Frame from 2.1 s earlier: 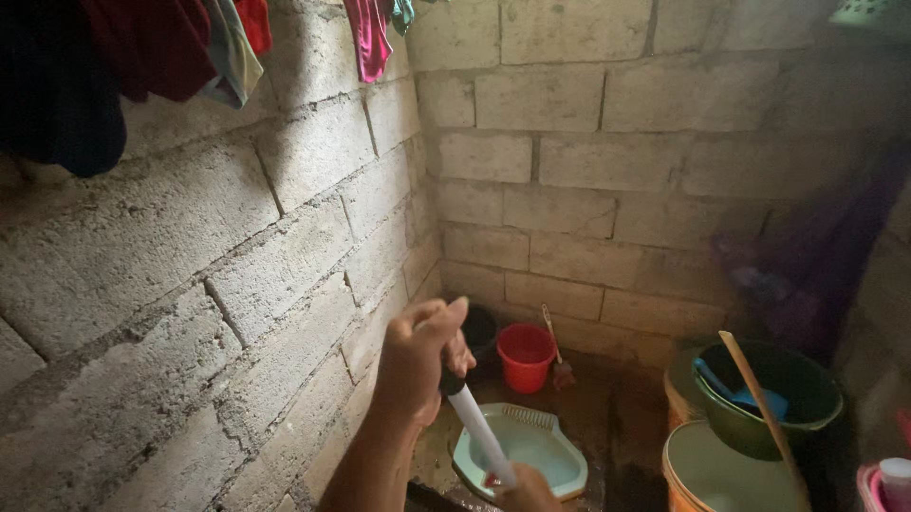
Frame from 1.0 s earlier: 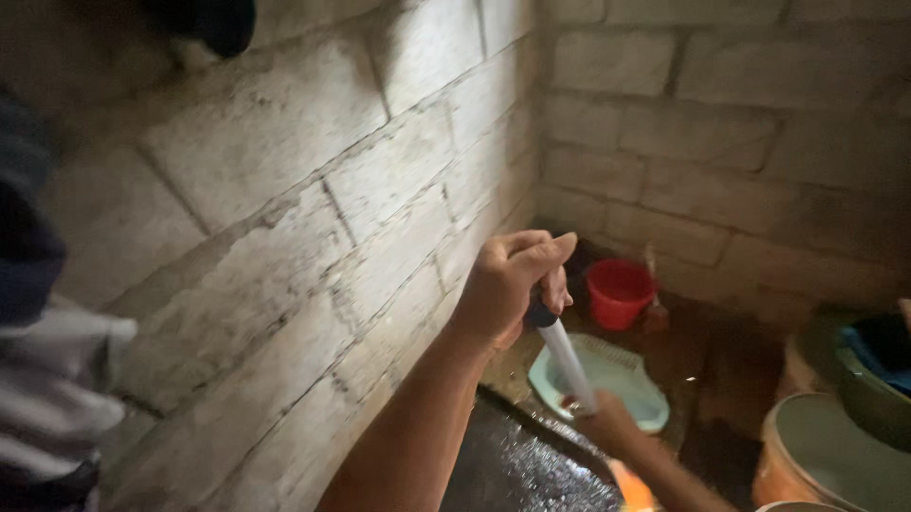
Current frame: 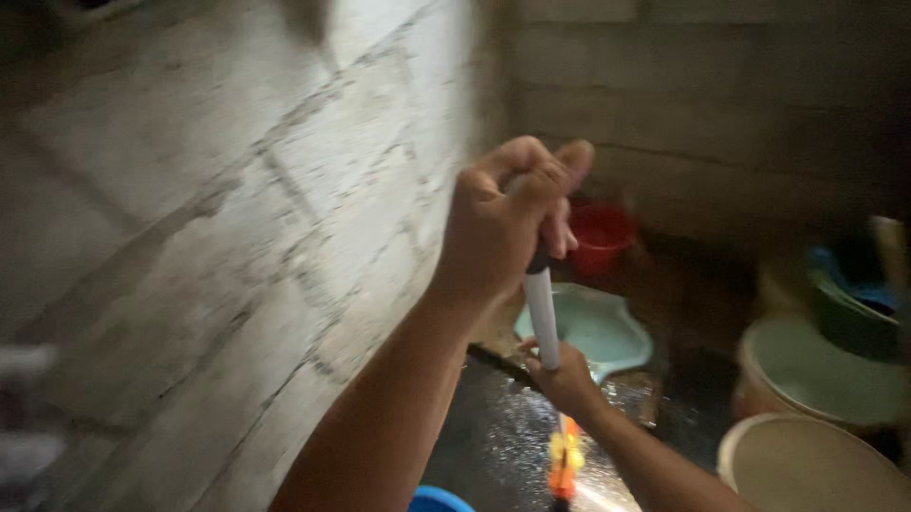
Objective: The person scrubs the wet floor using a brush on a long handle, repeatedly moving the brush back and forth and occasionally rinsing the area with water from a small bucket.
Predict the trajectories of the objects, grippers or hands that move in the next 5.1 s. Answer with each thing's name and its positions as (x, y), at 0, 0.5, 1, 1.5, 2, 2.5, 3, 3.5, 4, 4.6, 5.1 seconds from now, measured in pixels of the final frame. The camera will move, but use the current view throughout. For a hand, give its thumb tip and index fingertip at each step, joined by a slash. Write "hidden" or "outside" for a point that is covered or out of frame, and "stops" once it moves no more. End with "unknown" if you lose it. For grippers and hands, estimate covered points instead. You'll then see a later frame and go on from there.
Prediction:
long-handled orange scrub brush: (547, 341) (800, 290) (828, 323) (803, 336) (809, 337) (825, 308) (781, 326) (798, 312) (732, 364) (726, 367) (637, 420)
left hand: (578, 157)/(558, 202) outside/(899, 195) outside/(891, 256) outside outside outside outside outside/(904, 240) (861, 245)/(845, 282) (818, 220)/(813, 274) (727, 293)/(720, 335)
right hand: (530, 361)/(526, 349) (740, 302)/(748, 289) (783, 257)/(789, 252) (743, 340)/(744, 364) (771, 295)/(778, 295) (753, 305)/(756, 280) (680, 361)/(674, 352) (734, 337)/(722, 316) (661, 393)/(652, 380) (669, 390)/(656, 378) (580, 431)/(574, 421)

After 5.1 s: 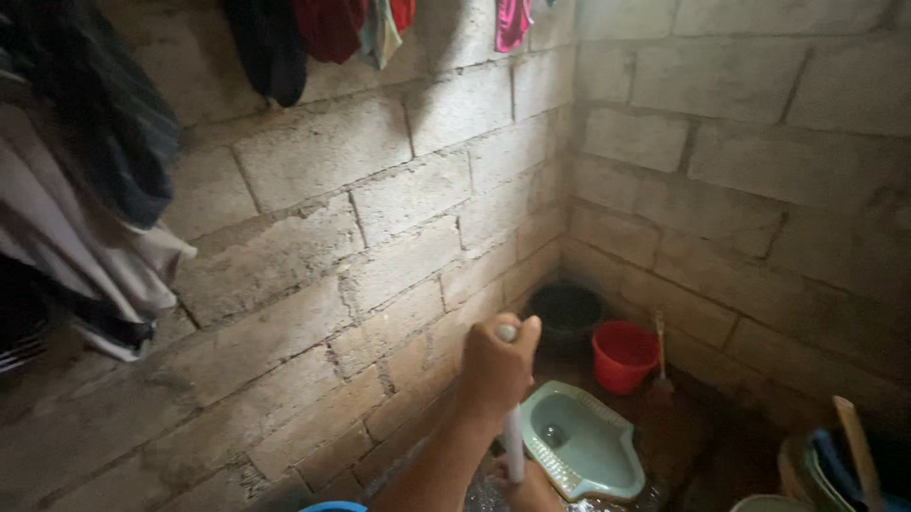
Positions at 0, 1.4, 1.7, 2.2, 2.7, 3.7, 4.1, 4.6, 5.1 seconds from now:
long-handled orange scrub brush: (514, 448) (452, 363) (439, 419) (460, 452) (422, 447) (388, 454) (446, 429) (425, 477) (372, 388)
left hand: (535, 319)/(529, 347) (450, 339)/(443, 370) (411, 306)/(400, 321) (415, 333)/(421, 348) (430, 318)/(433, 320) (452, 335)/(452, 373) (383, 278)/(399, 320) (404, 305)/(418, 340) (307, 291)/(323, 323)
right hand: (494, 478)/(492, 469) (423, 455)/(427, 442) (449, 455)/(447, 440) (463, 467)/(466, 466) (413, 465)/(412, 448) (384, 451)/(385, 437) (444, 458)/(452, 451) (410, 467)/(410, 452) (377, 402)/(379, 388)

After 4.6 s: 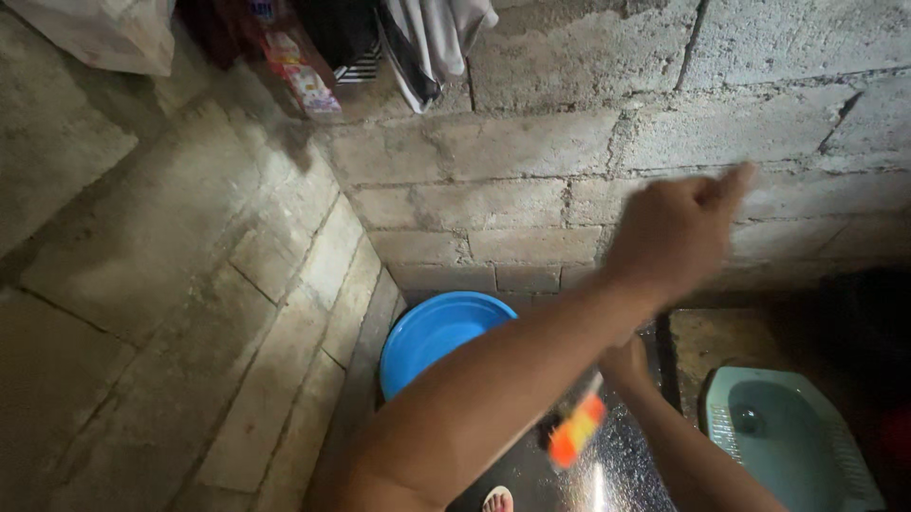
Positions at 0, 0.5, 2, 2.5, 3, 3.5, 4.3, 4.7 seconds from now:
long-handled orange scrub brush: (605, 363) (607, 248) (557, 296) (635, 290) (635, 302) (702, 334) (695, 320) (615, 278)
left hand: (752, 178)/(722, 234) (630, 94)/(616, 147) (686, 104)/(673, 134) (679, 116)/(662, 144) (765, 99)/(737, 136) (853, 157)/(815, 187) (863, 135)/(820, 177) (747, 96)/(709, 136)
right hand: (586, 338)/(593, 325) (593, 262)/(602, 250) (561, 270)/(573, 253) (616, 297)/(622, 290) (604, 315)/(606, 313) (652, 342)/(654, 331) (647, 332)/(651, 323) (595, 299)/(603, 292)

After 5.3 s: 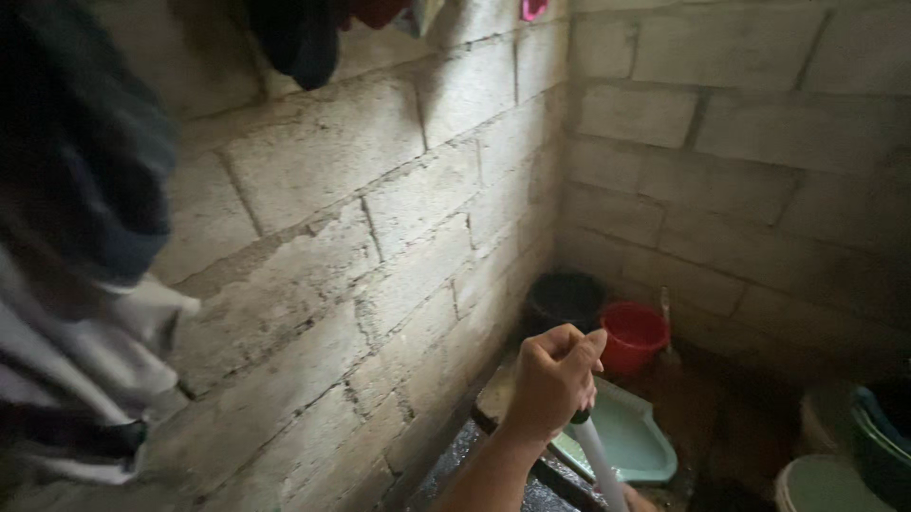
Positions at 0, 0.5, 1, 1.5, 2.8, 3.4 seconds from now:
long-handled orange scrub brush: (598, 462) (606, 462) (690, 462) (670, 501) (662, 498) (652, 462)
left hand: (600, 327)/(591, 364) (747, 326)/(720, 348) (723, 301)/(720, 336) (735, 361)/(726, 403) (757, 372)/(741, 409) (683, 318)/(668, 360)
right hand: (593, 480)/(591, 467) (563, 465)/(557, 455) outside/(652, 502) outside/(634, 506) (608, 493)/(603, 483) (621, 500)/(616, 486)

